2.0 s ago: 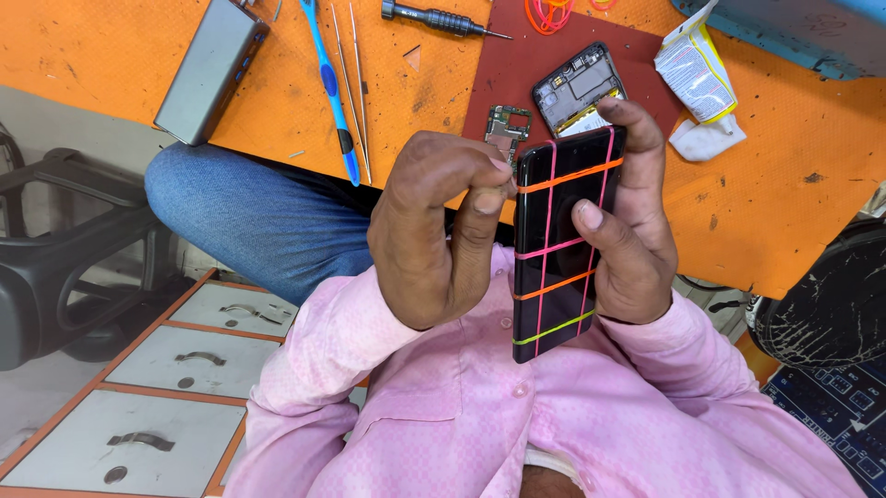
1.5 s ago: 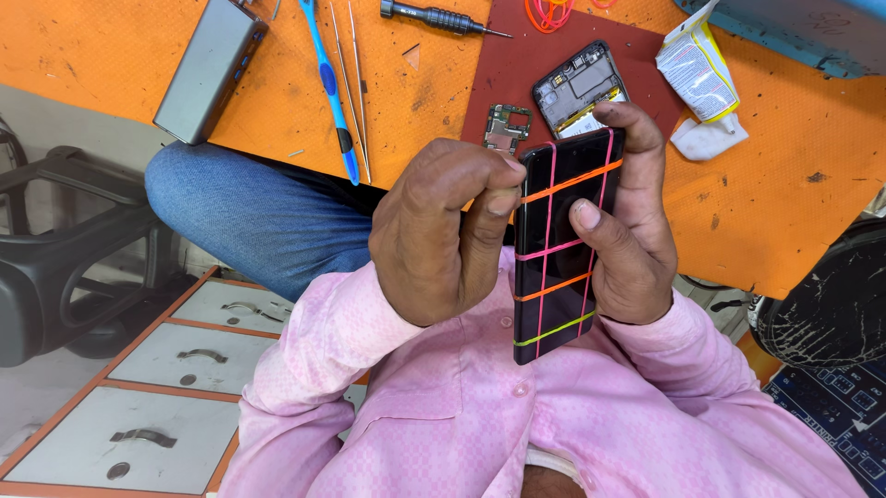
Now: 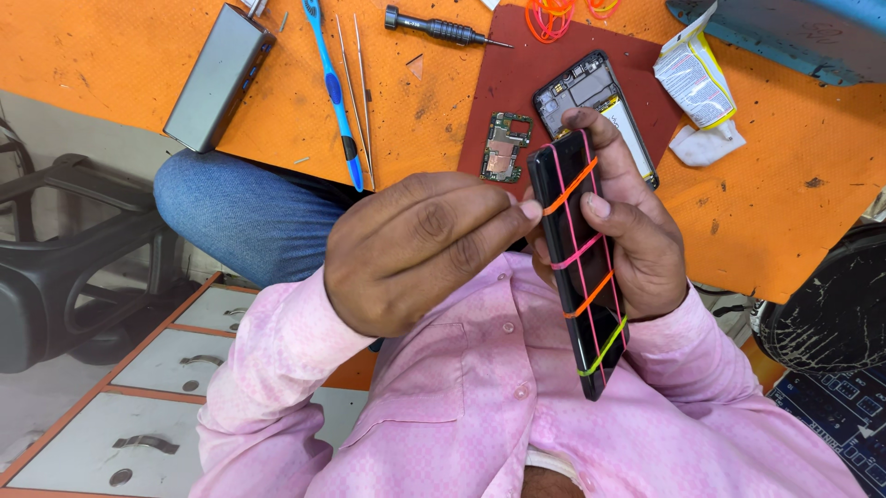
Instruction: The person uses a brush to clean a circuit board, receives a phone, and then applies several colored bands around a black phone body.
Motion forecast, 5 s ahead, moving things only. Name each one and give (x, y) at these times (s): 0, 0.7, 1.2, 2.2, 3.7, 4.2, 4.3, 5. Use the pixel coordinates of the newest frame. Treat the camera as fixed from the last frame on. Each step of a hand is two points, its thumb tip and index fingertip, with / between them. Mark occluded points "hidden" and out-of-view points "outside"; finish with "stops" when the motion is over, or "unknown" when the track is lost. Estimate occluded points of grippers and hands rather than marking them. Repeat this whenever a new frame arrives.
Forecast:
left hand: (495, 240)/(525, 196) (494, 250)/(524, 202) (484, 246)/(511, 214) (510, 211)/(508, 180) (509, 254)/(533, 222) (505, 256)/(528, 225) (511, 262)/(537, 224) (503, 254)/(516, 232)
right hand: (594, 203)/(570, 119) (595, 206)/(574, 115) (602, 202)/(579, 111) (581, 209)/(604, 129) (584, 218)/(551, 138) (588, 220)/(559, 138) (588, 218)/(560, 137) (584, 263)/(578, 176)

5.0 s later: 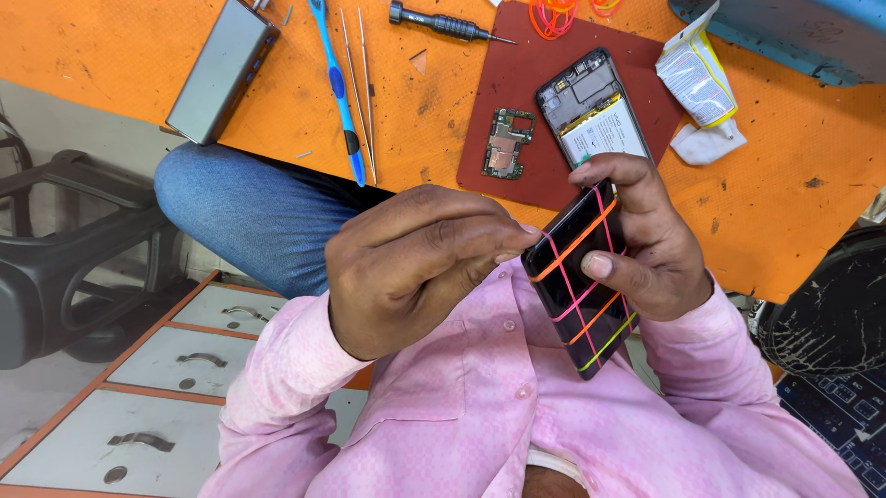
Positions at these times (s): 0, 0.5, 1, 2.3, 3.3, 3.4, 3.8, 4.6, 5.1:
black phone wrapped in colored rubber bands: (581, 279) (582, 277) (564, 316) (572, 239) (603, 232) (602, 232) (605, 230) (607, 229) (593, 239)
left hand: (509, 252)/(523, 229) (494, 252)/(499, 227) (481, 260)/(493, 242) (496, 224)/(495, 203) (533, 254)/(547, 229) (534, 258)/(547, 231) (538, 271)/(562, 236) (542, 261)/(563, 227) (533, 253)/(548, 227)
right hand: (590, 264)/(585, 177) (588, 265)/(577, 182) (561, 287)/(544, 217) (537, 283)/(548, 159) (574, 278)/(580, 128) (573, 282)/(579, 131) (586, 278)/(573, 137) (579, 270)/(585, 134) (572, 284)/(553, 157)

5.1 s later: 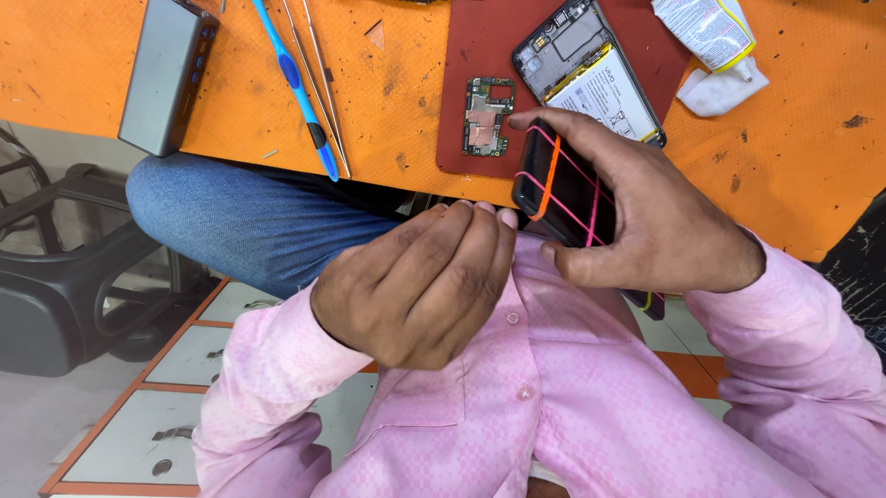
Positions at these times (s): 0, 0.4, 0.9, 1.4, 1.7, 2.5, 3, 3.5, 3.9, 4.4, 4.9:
black phone wrapped in colored rubber bands: (576, 208) (576, 207) (586, 216) (594, 203) (559, 210) (567, 279) (540, 231) (579, 226) (578, 230) (576, 241) (579, 241)
left hand: (490, 235)/(500, 203) (477, 238)/(495, 210) (476, 282)/(502, 238) (499, 232)/(487, 213) (512, 229)/(503, 210) (536, 275)/(531, 255) (505, 232)/(493, 219) (509, 241)/(499, 227) (499, 232)/(492, 201) (507, 225)/(507, 193) (488, 254)/(507, 206)
right hand: (557, 259)/(522, 118) (561, 265)/(524, 110) (559, 270)/(543, 109) (532, 252)/(593, 103) (517, 218)/(615, 130) (628, 249)/(611, 200) (587, 216)/(580, 148) (563, 238)/(499, 162) (559, 246)/(528, 186) (551, 260)/(525, 193) (557, 259)/(528, 196)

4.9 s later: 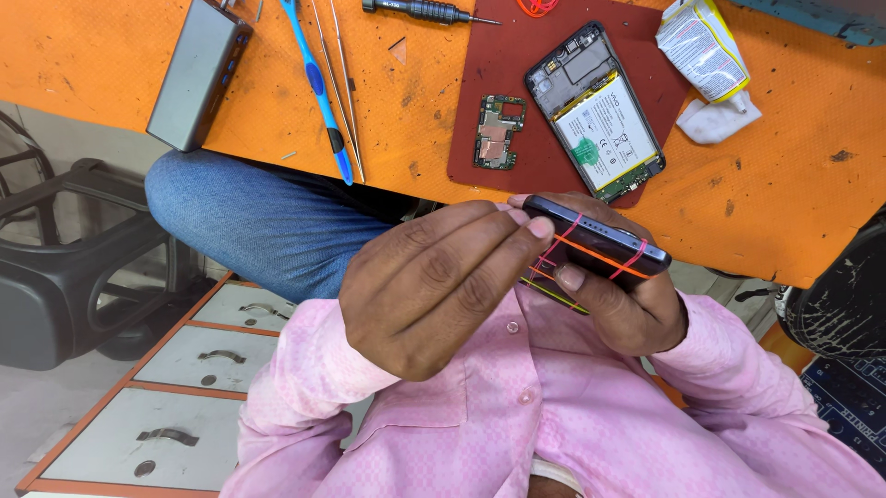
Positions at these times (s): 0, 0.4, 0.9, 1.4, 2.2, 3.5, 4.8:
black phone wrapped in colored rubber bands: (584, 255) (581, 257) (589, 261) (602, 267) (595, 277) (599, 271) (588, 224)
left hand: (506, 263)/(530, 217) (502, 271)/(533, 215) (486, 247)/(493, 204) (505, 276)/(530, 224) (504, 259)/(519, 225) (479, 293)/(504, 231) (481, 182)/(480, 168)
right hand: (563, 271)/(537, 211) (560, 276)/(532, 216) (575, 281)/(541, 218) (581, 285)/(553, 224) (595, 293)/(539, 252) (602, 288)/(545, 246) (584, 248)/(545, 163)

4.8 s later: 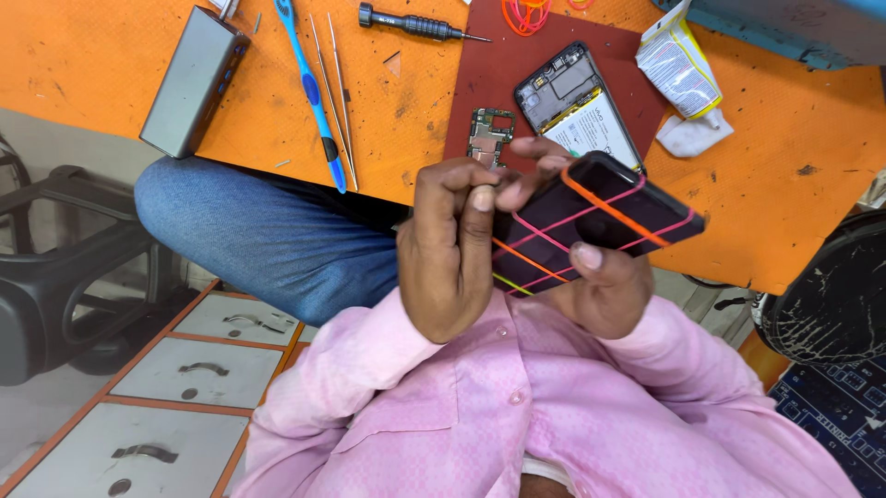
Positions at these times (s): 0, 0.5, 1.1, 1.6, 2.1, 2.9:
black phone wrapped in colored rubber bands: (581, 228) (542, 263) (549, 265) (540, 254) (525, 245) (531, 254)
left hand: (480, 187)/(479, 173) (469, 200)/(466, 183) (475, 204)/(469, 187) (464, 195)/(458, 180) (447, 187)/(440, 172) (462, 189)/(453, 174)
right hand: (578, 251)/(541, 170) (612, 231)/(584, 188) (603, 213)/(590, 190) (619, 216)/(585, 162) (628, 257)/(597, 209) (615, 262)/(608, 216)

